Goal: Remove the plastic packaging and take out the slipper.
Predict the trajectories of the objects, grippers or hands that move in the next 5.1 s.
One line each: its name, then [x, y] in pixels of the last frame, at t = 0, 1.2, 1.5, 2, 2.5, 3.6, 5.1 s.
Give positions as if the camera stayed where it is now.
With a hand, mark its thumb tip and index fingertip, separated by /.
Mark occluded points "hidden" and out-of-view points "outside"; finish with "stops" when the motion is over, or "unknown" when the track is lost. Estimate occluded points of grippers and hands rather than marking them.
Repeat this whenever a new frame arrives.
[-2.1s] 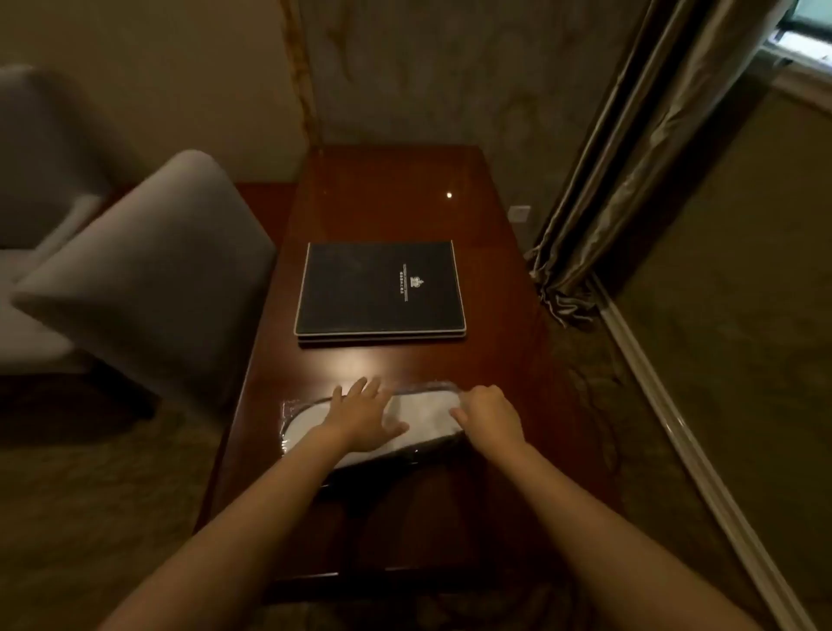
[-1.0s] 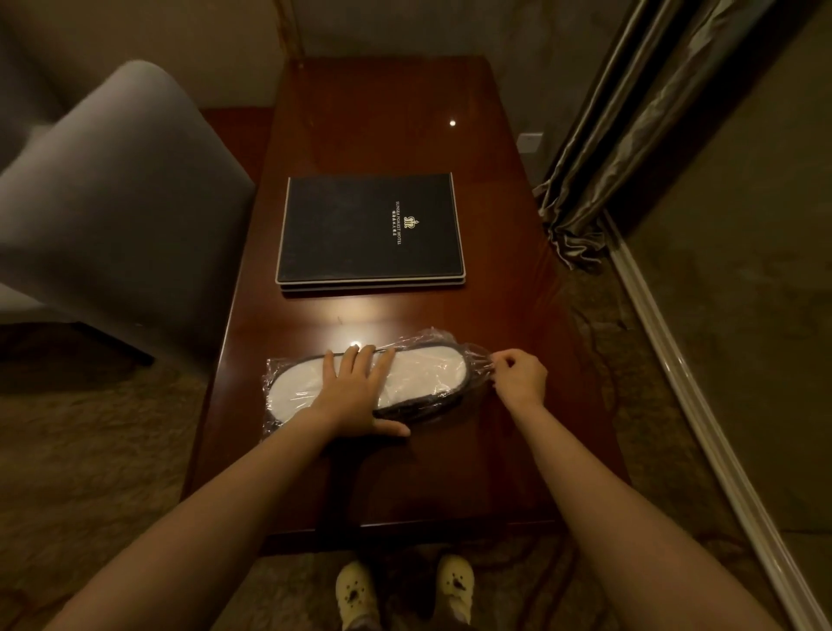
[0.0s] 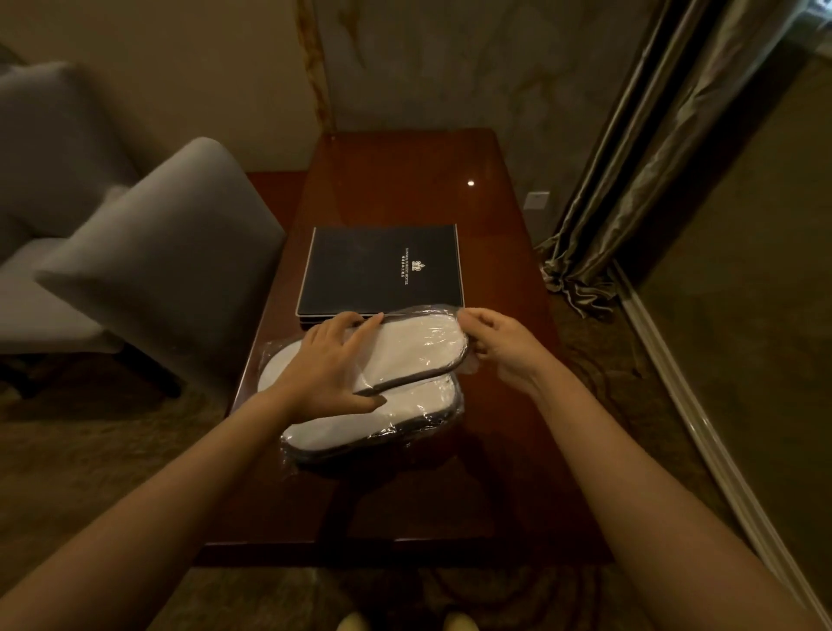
white slipper with creased strap: [367, 355] [428, 339] [454, 281] [482, 216] [419, 288] stops
stacked pair of white slippers: [374, 419] [374, 419] [374, 419] [374, 419] [374, 419] [361, 413] [381, 358]
clear plastic bag: [367, 355] [413, 340] [370, 303] [353, 284] [392, 293] stops
clear plastic bag: [374, 422] [374, 422] [374, 422] [374, 422] [374, 422] [362, 411] [340, 355]
left hand: [385, 400]/[379, 313] [405, 390]/[408, 308] [364, 342]/[372, 290] [356, 322]/[364, 283] [417, 340]/[405, 301] [418, 430]/[412, 367] [390, 397]/[390, 313]
right hand: [455, 316]/[446, 315] [484, 312]/[485, 309] [503, 252]/[506, 245] [543, 236]/[544, 234] [456, 316]/[462, 323] [461, 366]/[453, 373] [455, 323]/[448, 320]

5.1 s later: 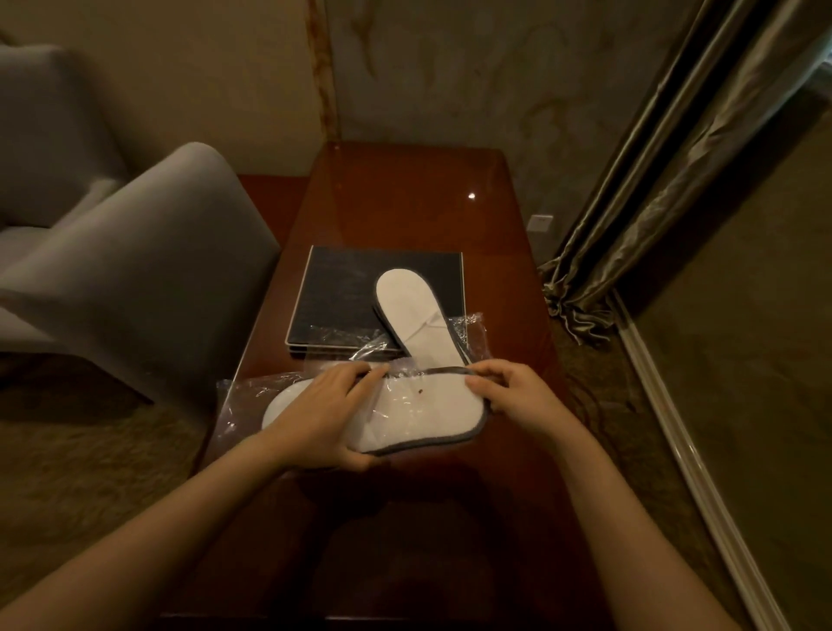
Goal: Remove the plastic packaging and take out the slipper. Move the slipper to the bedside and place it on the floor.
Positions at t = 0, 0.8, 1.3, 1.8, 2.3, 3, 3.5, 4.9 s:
white slipper with creased strap: [420, 321] [420, 321] [420, 321] [420, 321] [427, 323] [399, 308] [99, 389] outside
white slipper with gray trim: hidden hidden hidden [434, 350] [435, 350] hidden hidden outside
stacked pair of white slippers: [377, 411] [489, 407] [512, 325] [511, 333] [515, 331] [463, 307] [193, 341] outside
clear plastic bag: [331, 410] [358, 409] [364, 457] [382, 463] [382, 463] [382, 463] [382, 463] hidden
left hand: [385, 461]/[390, 361] [397, 454]/[404, 370] [398, 471]/[404, 401] [396, 516]/[402, 423] [444, 333]/[397, 343] [399, 325]/[392, 321] [111, 414]/[107, 396] outside
right hand: [462, 379]/[454, 373] [508, 378]/[506, 377] [544, 339]/[541, 339] [543, 343]/[540, 343] [549, 341]/[547, 339] [495, 320]/[492, 318] [241, 349]/[246, 340] outside

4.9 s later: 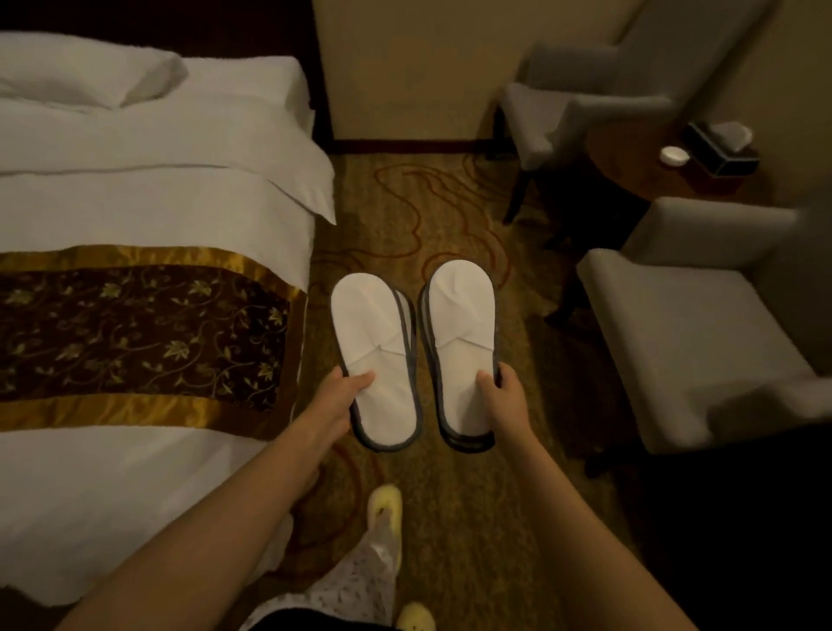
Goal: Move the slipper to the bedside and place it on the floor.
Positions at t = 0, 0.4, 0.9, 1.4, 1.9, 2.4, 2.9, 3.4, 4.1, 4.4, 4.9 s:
white slipper with creased strap: [374, 359] [341, 279] [330, 282] [340, 355] [337, 397] [333, 405] [340, 378] [283, 355] outside outside outside
white slipper with gray trim: [404, 345] [362, 267] [340, 269] [343, 342] [331, 386] hidden hidden hidden hidden hidden hidden
stacked pair of white slippers: [460, 353] [407, 266] [368, 257] [357, 324] [336, 366] [331, 375] [317, 344] [317, 344] hidden hidden hidden
left hand: [374, 376]/[369, 363] [346, 291]/[341, 288] [340, 289]/[332, 294] [353, 359]/[344, 364] [348, 397]/[341, 405] [340, 411]/[329, 421] [345, 381]/[329, 379] [287, 368]/[263, 360] outside outside outside
right hand: [482, 369]/[489, 362] [424, 271]/[429, 272] [383, 250]/[383, 252] [371, 318]/[368, 319] [345, 359]/[343, 357] [340, 371]/[338, 363] [338, 360]/[326, 366] [279, 329]/[265, 338] outside outside outside

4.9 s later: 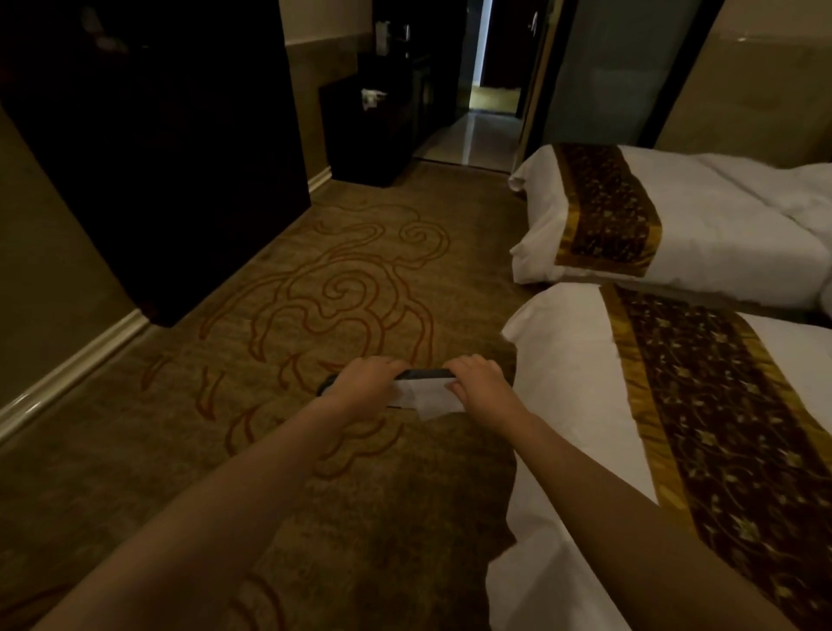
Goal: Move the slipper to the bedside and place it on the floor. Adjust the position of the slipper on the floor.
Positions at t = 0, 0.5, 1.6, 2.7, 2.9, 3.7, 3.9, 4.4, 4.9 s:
white slipper with creased strap: [415, 390] [432, 271] [543, 195] [653, 216] [675, 230] [659, 352] [660, 356] [683, 364] [684, 359]
left hand: [395, 387]/[405, 367] [418, 267]/[424, 260] [537, 191]/[544, 191] [652, 210]/[659, 216] [675, 225]/[682, 232] [660, 347]/[670, 352] [645, 350]/[671, 356] [669, 359]/[694, 363] [667, 349]/[675, 356]
right hand: [448, 379]/[442, 369] [454, 268]/[450, 266] [559, 194]/[558, 193] [664, 220]/[667, 222] [686, 234]/[687, 237] [671, 359]/[678, 364] [672, 365]/[683, 374] [649, 360]/[668, 366] [674, 352]/[676, 353]

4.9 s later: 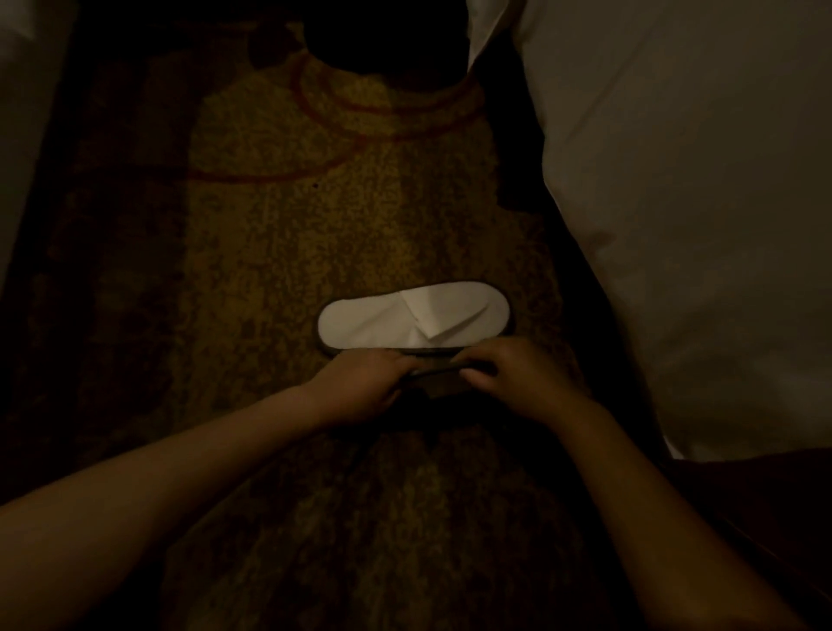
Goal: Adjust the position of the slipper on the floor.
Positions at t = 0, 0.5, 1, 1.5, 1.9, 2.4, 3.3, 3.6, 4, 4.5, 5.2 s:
white slipper with creased strap: [415, 317] [415, 317] [415, 317] [415, 317] [421, 320] [422, 261] [423, 323] [427, 321] [441, 329] [441, 329] hidden
white slipper with gray trim: [429, 373] [396, 307] [419, 417] [424, 431] [427, 432] [427, 432] [427, 432] [427, 432] [427, 432] [427, 432] hidden
left hand: [414, 384]/[432, 354] [398, 331]/[403, 314] [348, 401]/[331, 363] [363, 413]/[331, 366] [380, 327]/[360, 289] [401, 298]/[408, 301] [345, 316]/[328, 290] [338, 324]/[315, 305] [323, 284]/[273, 305] unknown
right hand: [461, 371]/[448, 357] [419, 376]/[431, 363] [482, 416]/[506, 393] [491, 412]/[516, 386] [472, 358]/[487, 341] [432, 333]/[442, 305] [480, 329]/[506, 291] [482, 352]/[516, 313] [568, 342]/[579, 315] unknown

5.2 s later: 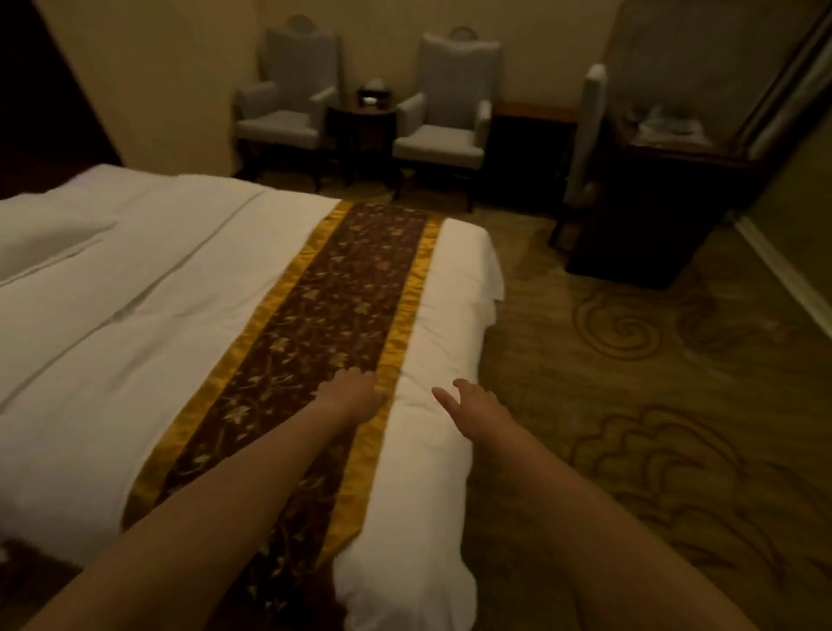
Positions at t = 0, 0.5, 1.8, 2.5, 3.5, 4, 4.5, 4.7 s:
left hand: [388, 388]/[371, 381] [594, 330]/[567, 324] [574, 200]/[560, 204] [511, 170]/[503, 178] unknown
right hand: [434, 387]/[455, 384] [634, 330]/[642, 329] [608, 200]/[609, 206] [541, 160]/[544, 167] [432, 143]/[428, 148] [399, 154]/[398, 159] [388, 221]/[388, 226] [390, 250]/[388, 254]

